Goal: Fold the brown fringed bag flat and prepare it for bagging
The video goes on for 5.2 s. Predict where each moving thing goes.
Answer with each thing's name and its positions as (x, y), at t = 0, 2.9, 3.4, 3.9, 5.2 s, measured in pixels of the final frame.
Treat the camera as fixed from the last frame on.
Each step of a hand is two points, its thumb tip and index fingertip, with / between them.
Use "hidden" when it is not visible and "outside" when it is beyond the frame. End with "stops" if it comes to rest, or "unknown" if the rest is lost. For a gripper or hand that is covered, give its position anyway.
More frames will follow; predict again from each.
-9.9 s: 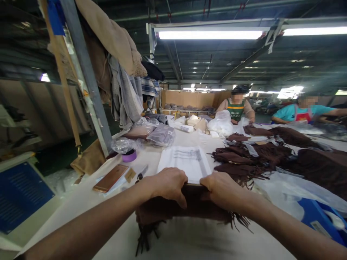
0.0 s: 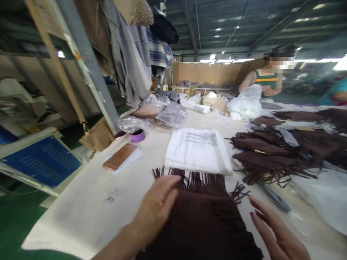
brown fringed bag: (198, 224) (200, 230) (208, 215) stops
left hand: (176, 196)/(180, 186) (185, 182)/(183, 186) (179, 219)/(182, 225) (176, 194)/(174, 197) (179, 234)/(195, 226)

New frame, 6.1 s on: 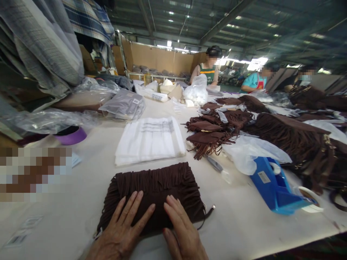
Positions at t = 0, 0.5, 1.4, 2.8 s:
left hand: (140, 224)/(152, 207) (133, 226)/(154, 208) (142, 228)/(153, 208) (142, 226)/(153, 208)
right hand: (169, 229)/(165, 207) (208, 205)/(207, 181) (181, 200)/(174, 187) (197, 196)/(192, 188)

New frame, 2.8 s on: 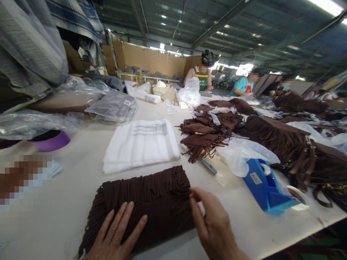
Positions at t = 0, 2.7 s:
left hand: (133, 240)/(145, 219) outside
right hand: (192, 204)/(187, 195) (137, 258)/(121, 246)

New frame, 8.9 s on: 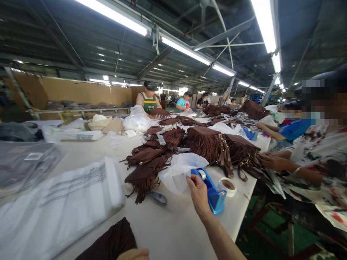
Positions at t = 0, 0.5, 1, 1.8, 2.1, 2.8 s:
small translucent printed plastic bag: (176, 177) (172, 229) outside outside outside outside
right hand: (188, 178)/(187, 179) (194, 247)/(184, 233) (106, 255)/(116, 259) (69, 247)/(79, 254) outside outside

